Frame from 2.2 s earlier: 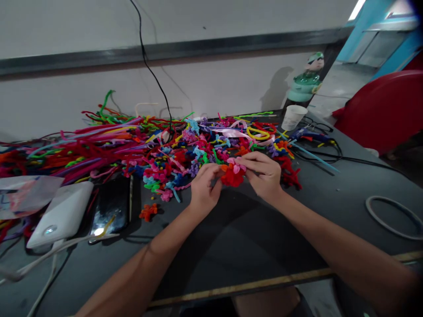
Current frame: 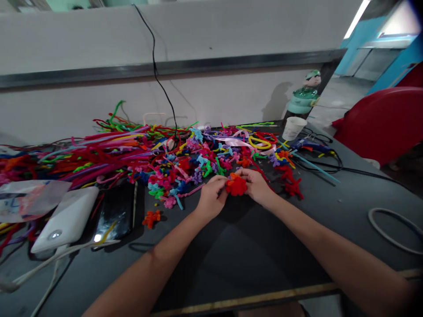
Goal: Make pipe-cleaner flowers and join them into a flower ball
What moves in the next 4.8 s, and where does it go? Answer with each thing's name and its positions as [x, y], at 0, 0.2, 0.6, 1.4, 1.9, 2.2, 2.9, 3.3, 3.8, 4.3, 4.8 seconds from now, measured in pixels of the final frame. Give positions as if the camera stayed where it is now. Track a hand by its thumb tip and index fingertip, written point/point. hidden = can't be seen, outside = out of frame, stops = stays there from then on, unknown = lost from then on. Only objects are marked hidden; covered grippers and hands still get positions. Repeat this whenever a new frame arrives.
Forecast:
red and orange pipe-cleaner flower cluster: [236, 186] [244, 196] [246, 198] [219, 171] [222, 174] [221, 172] [219, 169] [224, 174] [229, 180] [227, 179] [231, 183]
light blue pipe-cleaner flower: hidden [225, 165] [225, 165] [237, 169] [237, 175] [237, 176] [233, 179] [236, 176] [240, 175] stops
left hand: [228, 187]/[233, 186] [234, 196]/[242, 197] [236, 200]/[240, 202] [220, 175]/[222, 176] [227, 177]/[226, 174] [225, 177]/[224, 174] [222, 176]/[222, 172] [226, 179]/[226, 178] [230, 183]/[232, 183] [228, 182]/[230, 181] [230, 186]/[231, 188]
right hand: [232, 179]/[235, 180] [236, 171]/[238, 174] [232, 157]/[229, 153] [237, 182]/[230, 180] [235, 179]/[236, 174] [235, 180]/[235, 176] [234, 183]/[232, 181] [238, 180]/[237, 180] [237, 182]/[235, 180] [237, 181]/[236, 183] [239, 181]/[242, 177]

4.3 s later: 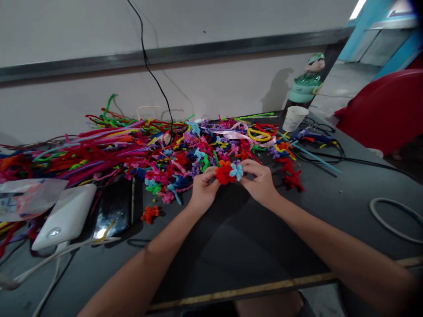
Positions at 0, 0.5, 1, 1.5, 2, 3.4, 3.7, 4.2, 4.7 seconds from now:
red and orange pipe-cleaner flower cluster: [225, 173] [229, 177] [230, 176] [230, 178] [228, 173] [229, 177] [231, 173] stops
light blue pipe-cleaner flower: [237, 170] [239, 171] [239, 170] [239, 173] [235, 166] [230, 168] [233, 163] stops
left hand: [225, 176]/[227, 175] [228, 180]/[229, 182] [221, 179]/[227, 174] [226, 182]/[229, 183] [227, 179]/[228, 180] [225, 178]/[225, 182] [227, 179]/[222, 185] [229, 176]/[228, 174] [226, 175]/[225, 176]
right hand: [234, 175]/[234, 177] [236, 174]/[240, 170] [235, 178]/[235, 168] [244, 176]/[232, 173] [237, 174]/[238, 149] [232, 180]/[229, 180] [230, 176]/[230, 177] [231, 174]/[231, 171] [233, 175]/[230, 172]

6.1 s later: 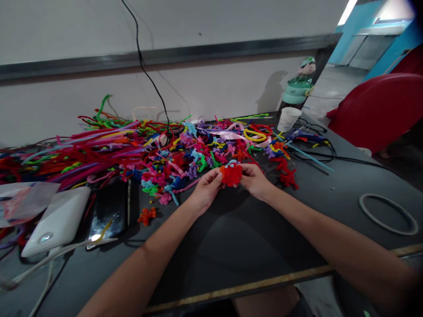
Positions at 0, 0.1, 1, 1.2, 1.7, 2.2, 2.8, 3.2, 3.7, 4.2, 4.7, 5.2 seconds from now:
left hand: [226, 175]/[228, 175] [225, 175]/[228, 176] [222, 172]/[228, 176] [218, 168]/[222, 172] [222, 172]/[224, 174] [225, 176]/[224, 170] [225, 176]/[225, 166] [225, 177]/[227, 172] [221, 172]/[220, 165] [220, 173]/[220, 170] stops
right hand: [232, 177]/[232, 177] [231, 178]/[231, 179] [231, 178]/[231, 180] [231, 175]/[230, 177] [232, 172]/[230, 173] [229, 175]/[230, 176] [229, 173]/[231, 175] [229, 174]/[233, 177] [228, 176]/[225, 176] [233, 168]/[234, 175] [233, 173]/[232, 180] [228, 178]/[226, 186]

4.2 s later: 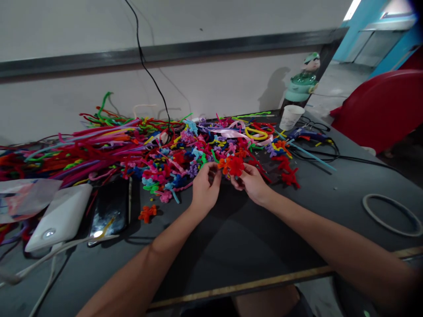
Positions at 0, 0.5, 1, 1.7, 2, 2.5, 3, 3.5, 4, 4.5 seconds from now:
red and orange pipe-cleaner flower cluster: [232, 166] [229, 168] [224, 170] [221, 168] [214, 164] [222, 170] [228, 177] [228, 176] [235, 186] [232, 180]
light blue pipe-cleaner flower: hidden [237, 161] [232, 165] [227, 164] [223, 161] [228, 174] hidden hidden hidden hidden
left hand: [221, 172]/[221, 168] [225, 176]/[224, 171] [223, 174]/[221, 171] [223, 173]/[221, 171] [220, 167]/[220, 167] [216, 173]/[220, 168] [219, 178]/[227, 178] [217, 176]/[226, 177] [229, 186]/[231, 193] [226, 180]/[229, 186]
right hand: [234, 166]/[235, 174] [234, 172]/[233, 179] [229, 177]/[227, 184] [221, 190]/[222, 174] [221, 184]/[218, 171] [230, 171]/[231, 177] [235, 169]/[232, 167] [237, 172]/[230, 170] [235, 176]/[230, 180] [234, 171]/[231, 168]

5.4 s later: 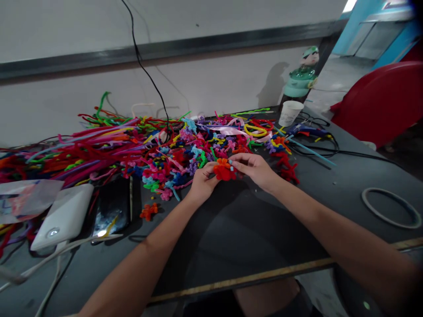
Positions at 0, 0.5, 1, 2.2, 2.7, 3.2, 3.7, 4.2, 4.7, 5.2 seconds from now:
red and orange pipe-cleaner flower cluster: [224, 171] [230, 178] [220, 165] [223, 166] [224, 169] [223, 169] [223, 166] [220, 165] [225, 167] [224, 168]
left hand: [226, 174]/[227, 173] [232, 182]/[233, 183] [224, 169]/[226, 176] [227, 171]/[227, 175] [230, 174]/[229, 179] [223, 173]/[225, 178] [221, 171]/[224, 172] [223, 167]/[223, 167] [228, 174]/[230, 178] [226, 173]/[229, 179]
right hand: [231, 164]/[228, 161] [232, 166]/[229, 161] [234, 172]/[230, 161] [232, 167]/[230, 163] [233, 166]/[230, 164] [238, 161]/[232, 165] [234, 161]/[234, 167] [234, 159]/[236, 164] [234, 159]/[230, 159] [235, 157]/[230, 156]

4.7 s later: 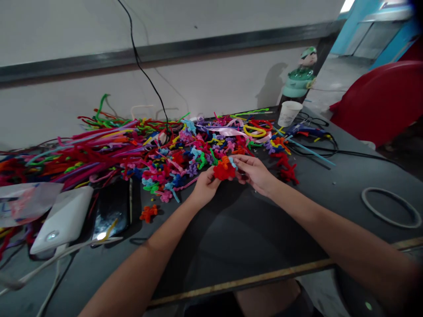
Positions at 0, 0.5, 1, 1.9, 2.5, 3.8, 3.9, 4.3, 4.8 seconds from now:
red and orange pipe-cleaner flower cluster: [224, 169] [223, 170] [223, 171] [222, 174] [218, 170] [216, 169] [216, 168] [216, 167] [214, 171]
light blue pipe-cleaner flower: [232, 162] [231, 162] [233, 170] [231, 168] [230, 168] [226, 163] [224, 163] [225, 163] [219, 163]
left hand: [228, 176]/[230, 179] [225, 175]/[229, 180] [224, 175]/[226, 180] [225, 174]/[228, 181] [220, 173]/[221, 180] [224, 172]/[223, 175] [223, 172]/[223, 174] [223, 171]/[222, 171] [223, 175]/[219, 173]
right hand: [233, 161]/[229, 161] [234, 159]/[230, 157] [232, 164]/[231, 172] [232, 173]/[217, 161] [236, 161]/[230, 163] [223, 173]/[229, 178] [222, 175]/[227, 177] [224, 174]/[229, 173] [225, 170]/[222, 173]

